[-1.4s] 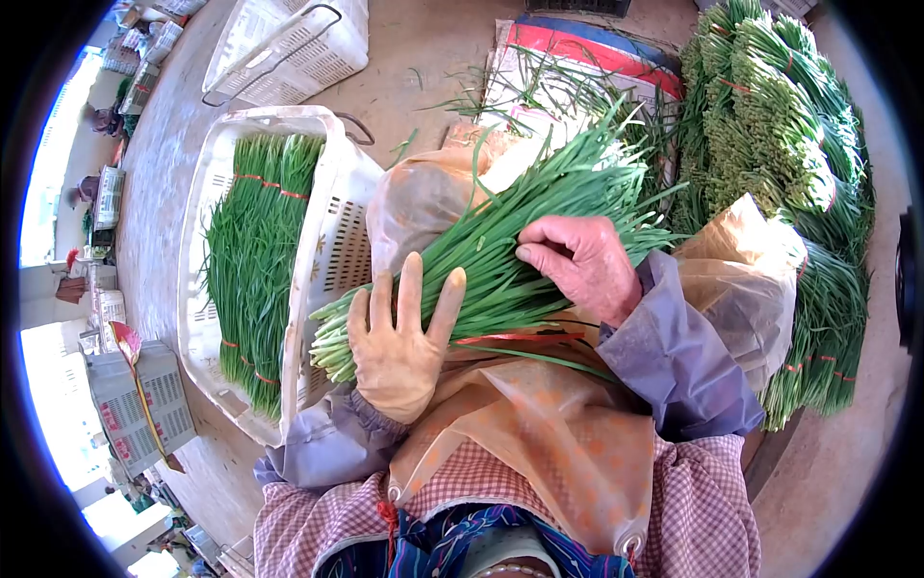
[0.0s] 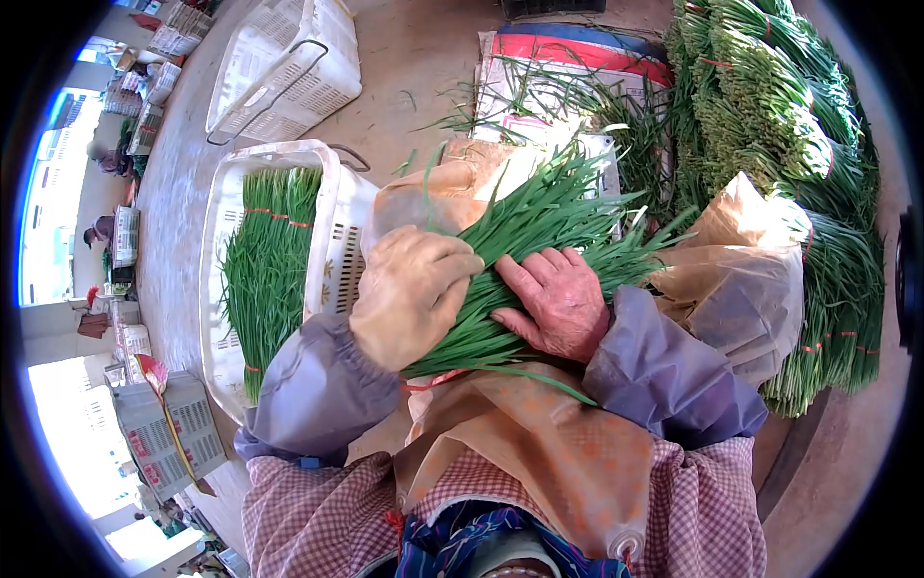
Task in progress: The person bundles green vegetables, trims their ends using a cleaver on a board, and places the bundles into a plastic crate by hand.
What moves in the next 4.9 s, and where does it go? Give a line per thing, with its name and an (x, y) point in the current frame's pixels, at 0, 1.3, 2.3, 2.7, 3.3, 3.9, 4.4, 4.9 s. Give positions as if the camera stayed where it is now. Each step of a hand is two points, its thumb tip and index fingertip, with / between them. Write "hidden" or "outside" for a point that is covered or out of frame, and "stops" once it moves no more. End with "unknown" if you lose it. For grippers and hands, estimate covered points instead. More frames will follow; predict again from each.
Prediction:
chive bundle with red tie: (498, 267) (456, 304) (494, 308) (477, 312) (449, 267) (489, 166) (518, 149) (491, 185)
left hand: (460, 280)/(475, 264) (404, 325)/(354, 260) (430, 392)/(413, 292) (433, 396)/(412, 293) (447, 341)/(420, 256) (520, 201)/(501, 123) (514, 177)/(499, 138) (524, 194)/(503, 150)
right hand: (499, 317)/(501, 260) (517, 261)/(519, 254) (660, 247)/(653, 214) (508, 371)/(448, 322) (508, 307)/(484, 247) (541, 221)/(558, 133) (551, 199)/(550, 195) (610, 221)/(623, 202)

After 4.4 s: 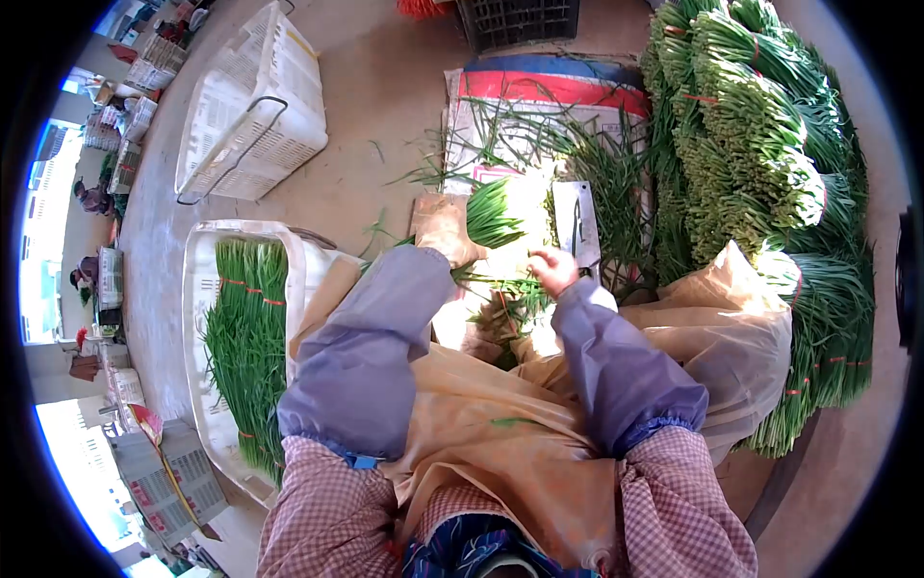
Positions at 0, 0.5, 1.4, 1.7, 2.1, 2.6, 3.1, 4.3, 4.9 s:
chive bundle with red tie: (488, 220) (464, 248) (443, 266) (440, 267) (439, 262) (429, 269) (482, 209) (298, 363) (221, 379)
steel cleaver: (576, 223) (575, 223) (523, 224) (521, 224) (512, 215) (507, 206) (577, 225) stops
left hand: (484, 253)/(467, 207) (498, 256)/(474, 209) (507, 250)/(485, 223) (504, 251)/(486, 224) (500, 241)/(490, 225) (498, 257)/(492, 224) (503, 214)/(464, 178) (327, 425)/(282, 336) (207, 436)/(190, 372)
right hand: (526, 261)/(525, 255) (589, 272)/(602, 249) (549, 266)/(557, 263) (543, 260)/(555, 258) (527, 250)/(537, 249) (525, 242)/(533, 241) (547, 218)/(568, 180) (385, 424)/(343, 309) (317, 415)/(276, 326)

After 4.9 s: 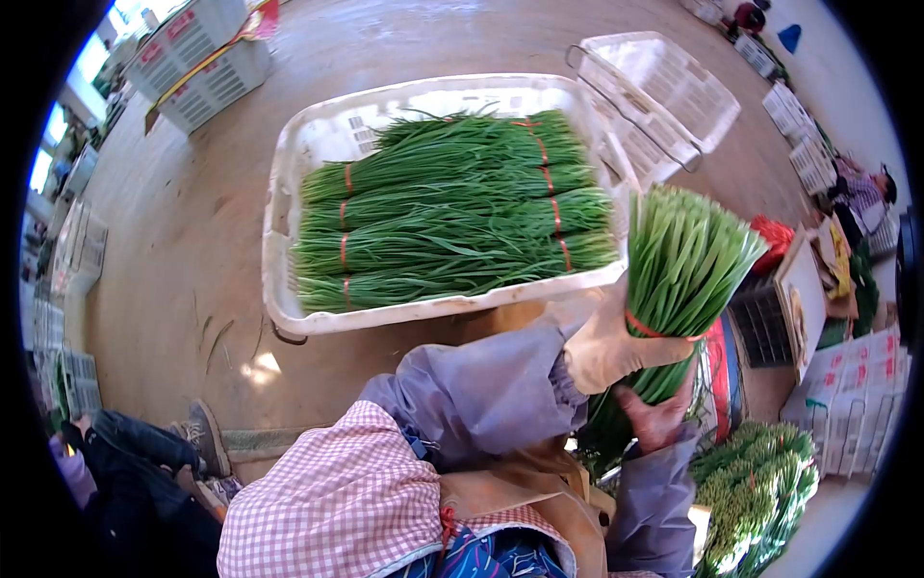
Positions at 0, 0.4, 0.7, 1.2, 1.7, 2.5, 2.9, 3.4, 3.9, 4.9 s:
chive bundle with red tie: (667, 303) (549, 101) (426, 65) (378, 143) (383, 145) (402, 138) (442, 113) hidden hidden hidden
chive bundle with red tie: hidden hidden hidden hidden hidden hidden (722, 571) outside outside (684, 426)
left hand: (693, 354)/(688, 275) (385, 146)/(371, 146) (369, 160)/(361, 156) (373, 167)/(367, 172) (372, 162)/(367, 164) (455, 125)/(445, 113) (450, 121)/(444, 108) (702, 311)/(718, 288) (684, 498)/(699, 481) (556, 450)/(580, 400)
right hand: (616, 391)/(678, 331) (584, 149)/(591, 67) (467, 81)/(434, 32) (396, 155)/(369, 127) (391, 162)/(374, 136) (664, 234)/(661, 228) (639, 467)/(646, 452) outside outside (596, 466)/(638, 450)

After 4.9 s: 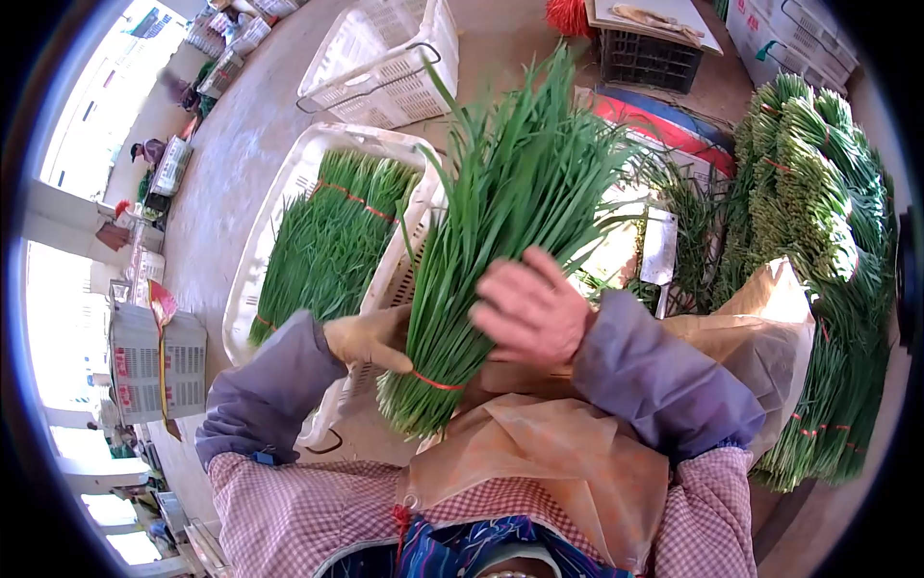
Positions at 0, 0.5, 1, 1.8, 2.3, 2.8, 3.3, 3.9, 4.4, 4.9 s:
chive bundle with red tie: (484, 253) (497, 268) (527, 283) (524, 278) (512, 268) (512, 260) (522, 243) (519, 244) (527, 260) (517, 250)
left hand: (411, 374)/(449, 313) (483, 262)/(470, 209) (482, 276)/(457, 210) (507, 306)/(516, 294) (512, 313)/(517, 300) (512, 309)/(510, 275) (513, 313)/(522, 284) (516, 311)/(530, 284) (517, 313)/(527, 286) (505, 301)/(508, 273)
right hand: (499, 350)/(477, 312) (517, 324)/(534, 265) (528, 362)/(540, 294) (527, 342)/(545, 297) (535, 278)/(539, 265) (538, 270)/(542, 266) (572, 231)/(573, 222) (553, 292)/(531, 266) (598, 279)/(591, 266) (525, 303)/(528, 277)

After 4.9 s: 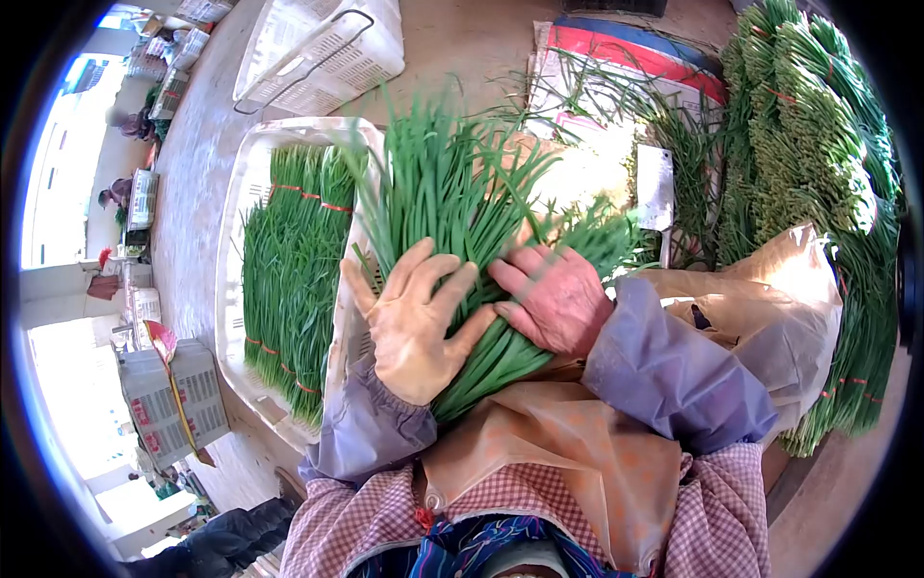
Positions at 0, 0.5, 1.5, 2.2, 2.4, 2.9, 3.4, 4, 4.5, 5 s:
chive bundle with red tie: (474, 260) (477, 274) (454, 275) (471, 266) (469, 279) (546, 224) (560, 264) (530, 283) (548, 266) (568, 286)
left hand: (477, 310)/(473, 278) (445, 291)/(376, 220) (445, 291)/(412, 232) (449, 291)/(426, 232) (439, 287)/(413, 222) (574, 409)/(638, 351) (471, 376)/(448, 269) (454, 334)/(443, 267) (463, 332)/(452, 275) (467, 331)/(451, 280)
right hand: (502, 306)/(501, 275) (555, 263)/(560, 240) (506, 206)/(503, 181) (575, 197)/(561, 153) (538, 351)/(506, 279) (524, 256)/(502, 218) (562, 252)/(552, 225) (757, 151)/(754, 142) (552, 403)/(542, 378) (689, 330)/(699, 318)

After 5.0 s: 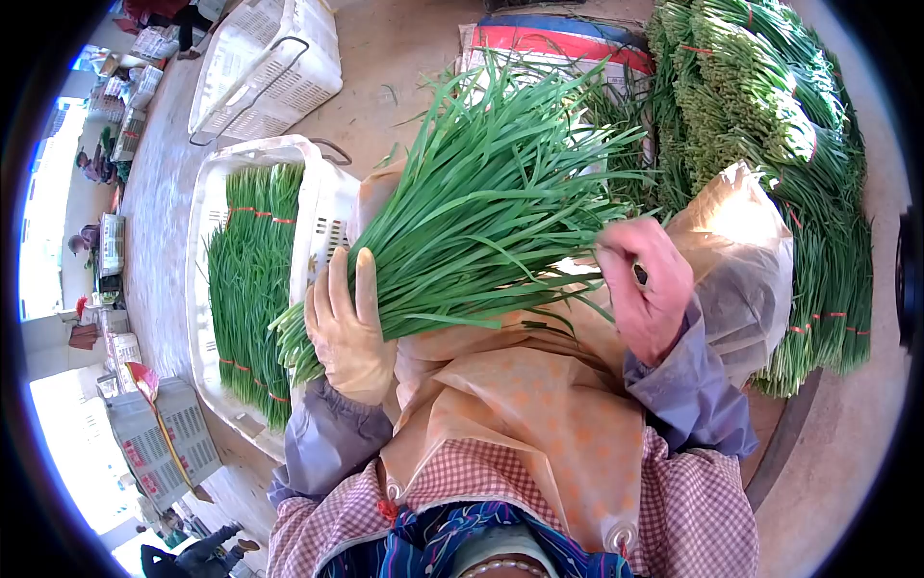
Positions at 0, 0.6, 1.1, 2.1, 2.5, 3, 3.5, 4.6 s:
chive bundle with red tie: (462, 238) (454, 237) (459, 249) (406, 224) (398, 176) (454, 166) (453, 162) (459, 175)
steel cleaver: (581, 155) (581, 155) (581, 155) (581, 155) (581, 155) (581, 155) (581, 155) (553, 130)
left hand: (393, 301)/(362, 249) (393, 310)/(367, 259) (380, 314)/(395, 270) (377, 317)/(340, 242) (380, 217)/(399, 132) (462, 184)/(460, 97) (463, 172)/(472, 127) (512, 180)/(490, 130)
right hand: (591, 261)/(595, 246) (544, 305)/(556, 292) (661, 196)/(659, 185) (457, 280)/(445, 206) (496, 274)/(472, 195) (531, 137)/(521, 116) (639, 96)/(629, 98) (569, 178)/(571, 168)

